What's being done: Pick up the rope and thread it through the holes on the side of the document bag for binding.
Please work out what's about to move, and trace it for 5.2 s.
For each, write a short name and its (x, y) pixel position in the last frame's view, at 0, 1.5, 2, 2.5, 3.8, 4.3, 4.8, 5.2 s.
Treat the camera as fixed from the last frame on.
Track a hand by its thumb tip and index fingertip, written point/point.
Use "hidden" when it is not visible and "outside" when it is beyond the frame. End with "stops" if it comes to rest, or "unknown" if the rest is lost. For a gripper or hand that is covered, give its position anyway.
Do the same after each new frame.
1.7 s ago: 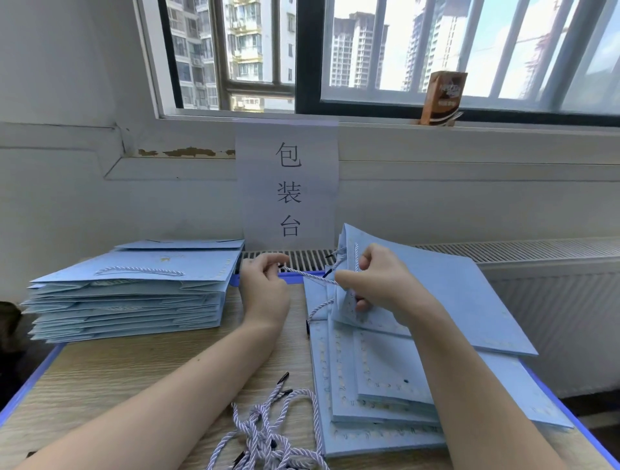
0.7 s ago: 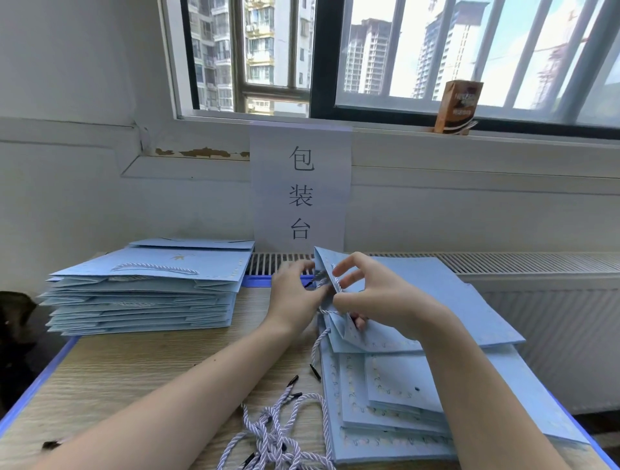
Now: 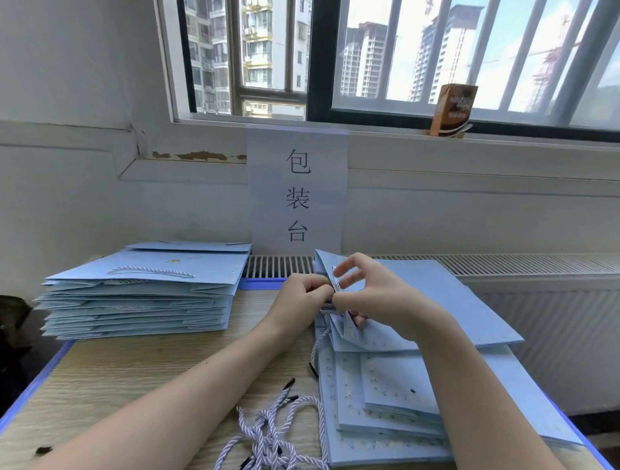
light blue paper bag: (417, 295) (419, 293) (409, 289) (410, 292) (409, 253) (408, 261) (412, 274) (407, 275)
twisted white rope with black tips: (324, 315) (323, 319) (315, 330) (319, 320) (354, 298) (346, 288) (343, 270) (336, 278)
left hand: (325, 296)/(335, 309) (340, 292)/(346, 295) (312, 281)/(318, 282) (327, 276)/(314, 265) (355, 294)/(350, 238) (343, 297)/(360, 246) (345, 279)/(346, 271) (333, 282)/(325, 271)
right hand: (336, 300)/(334, 276) (335, 293)/(334, 271) (322, 301)/(320, 284) (341, 282)/(334, 284) (354, 276)/(350, 236) (355, 275)/(352, 244) (345, 279)/(346, 255) (338, 279)/(342, 257)

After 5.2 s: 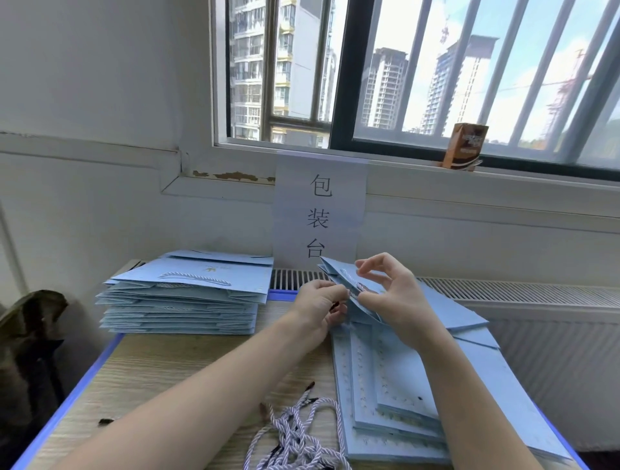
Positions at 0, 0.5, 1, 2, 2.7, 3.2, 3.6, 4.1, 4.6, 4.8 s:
light blue paper bag: (418, 296) (413, 300) (421, 298) (400, 293) (386, 284) (352, 241) (237, 209) (224, 167) (197, 265) (200, 265)
twisted white rope with black tips: (353, 295) (337, 301) (348, 292) (349, 288) (338, 288) (311, 247) (234, 224) (214, 244) (194, 264) (187, 271)
left hand: (351, 298)/(343, 288) (340, 297)/(334, 297) (347, 294)/(343, 286) (338, 288)/(354, 295) (333, 272)/(344, 282) (305, 222)/(310, 218) (219, 209)/(219, 208) (187, 224)/(201, 195) (221, 281)/(223, 281) (251, 281)/(245, 273)
right hand: (357, 295)/(361, 276) (353, 306)/(350, 287) (360, 299)/(361, 282) (357, 299)/(356, 283) (353, 291)/(342, 281) (350, 277)/(348, 274) (280, 251)/(284, 243) (235, 283)/(234, 272) (263, 298)/(257, 299) (280, 296)/(283, 293)

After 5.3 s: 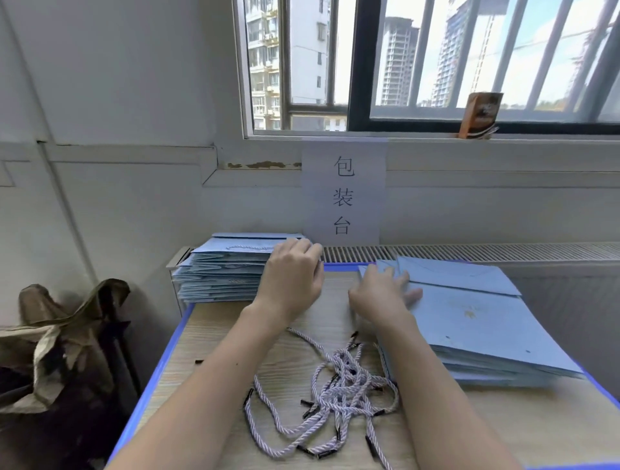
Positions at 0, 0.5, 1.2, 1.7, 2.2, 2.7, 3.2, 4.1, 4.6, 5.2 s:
light blue paper bag: (473, 315) (433, 298) (417, 291) (404, 299) (404, 299) (387, 291) (388, 281) stops
twisted white rope with black tips: hidden (341, 365) (338, 304) (321, 317) (377, 276) (347, 280) (345, 291) (347, 304) (356, 296) (356, 296)
left hand: (319, 263)/(315, 264) (348, 313)/(339, 314) (334, 275)/(335, 276) (343, 265)/(339, 269) (381, 307)/(373, 299) (363, 322)/(356, 312) (355, 310)/(348, 312) (349, 299)/(350, 305) (344, 289)/(342, 298) (343, 283)/(345, 293)
right hand: (362, 289)/(369, 280) (375, 280)/(369, 267) (357, 285)/(356, 278) (354, 247)/(349, 257) (412, 256)/(402, 264) (369, 267)/(375, 285) (360, 294)/(359, 299) (353, 296)/(353, 301) (352, 289)/(358, 290) (358, 281)/(360, 300)

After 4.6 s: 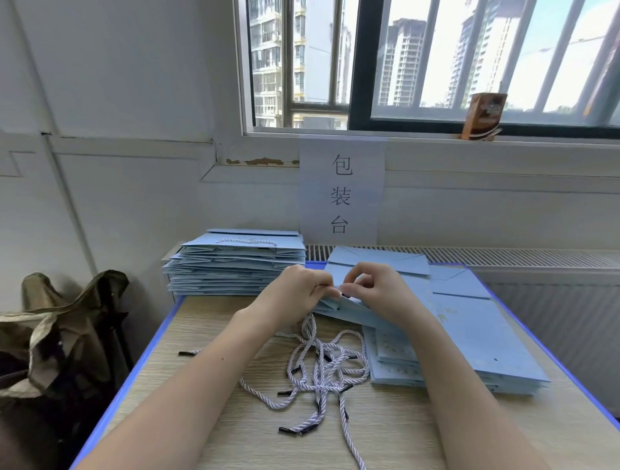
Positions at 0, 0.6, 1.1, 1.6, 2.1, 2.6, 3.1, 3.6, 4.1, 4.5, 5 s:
twisted white rope with black tips: (343, 295) (342, 294) (366, 285) (343, 285) (328, 285) (332, 286) (326, 265) (336, 273) (353, 245) (357, 269) (347, 285)
left hand: (332, 286)/(330, 295) (331, 281)/(333, 291) (351, 290)/(339, 284) (337, 286)/(334, 292) (332, 267)/(331, 273) (316, 282)/(329, 283) (313, 254)/(322, 254) (335, 258)/(335, 280) (335, 266)/(339, 272) (348, 303)/(332, 303) (352, 323)/(342, 304)
right hand: (339, 287)/(346, 288) (345, 279)/(346, 298) (348, 287)/(343, 292) (350, 282)/(343, 281) (350, 288)/(342, 288) (348, 300)/(347, 296) (351, 315)/(346, 309) (335, 290)/(341, 305) (376, 262)/(378, 276) (365, 284)/(362, 282) (376, 314)/(375, 311)

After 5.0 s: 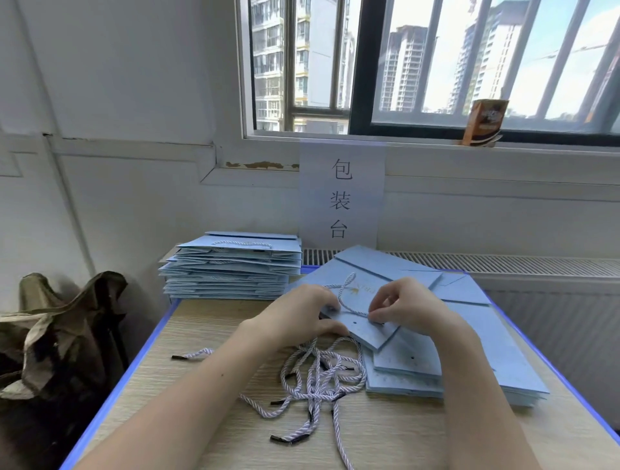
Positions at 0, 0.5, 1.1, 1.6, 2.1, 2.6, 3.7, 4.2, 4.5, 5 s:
twisted white rope with black tips: (344, 291) (344, 277) (366, 286) (369, 283) (370, 284) (371, 284) (327, 281) (327, 290) stops
left hand: (348, 329)/(339, 310) (354, 319)/(338, 317) (350, 305)/(331, 312) (351, 294)/(330, 305) (354, 311)/(348, 307) (356, 306)/(352, 303) (306, 261)/(309, 262) (299, 285)/(302, 287) (313, 293)/(305, 295) (312, 287)/(310, 290)
right hand: (373, 321)/(373, 317) (359, 294)/(358, 297) (362, 312)/(366, 310) (361, 310)/(366, 314) (360, 304)/(369, 314) (363, 302)/(371, 313) (364, 318)/(359, 300) (370, 300)/(367, 288) (370, 298)/(368, 287) (367, 301)/(364, 292)

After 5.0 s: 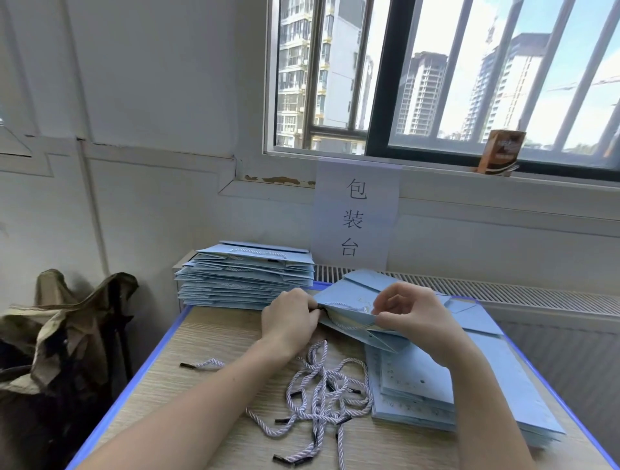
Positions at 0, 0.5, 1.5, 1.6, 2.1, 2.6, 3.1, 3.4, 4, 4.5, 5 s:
light blue paper bag: (373, 301) (373, 301) (376, 305) (375, 304) (378, 300) (380, 302) (382, 301) (381, 302) (393, 311) (396, 311) (398, 311)
twisted white rope with black tips: (339, 307) (340, 307) (328, 302) (327, 302) (351, 314) (349, 309) (352, 315) (349, 320) hidden hidden hidden
left hand: (321, 304)/(319, 307) (321, 304)/(320, 306) (323, 301)/(321, 304) (324, 304)/(324, 309) (342, 314)/(343, 314) (345, 307)/(345, 313) (348, 309)/(345, 311) (348, 306)/(351, 285) (353, 315)/(350, 307) (344, 324)/(338, 324) (345, 314)/(346, 312)
right hand: (377, 323)/(375, 314) (375, 322)/(372, 313) (372, 316)/(371, 310) (372, 315)/(372, 308) (385, 306)/(385, 302) (374, 313)/(376, 308) (372, 317)/(372, 310) (368, 321)/(367, 311) (374, 335)/(369, 322) (365, 338)/(360, 322) (362, 339)/(357, 323)

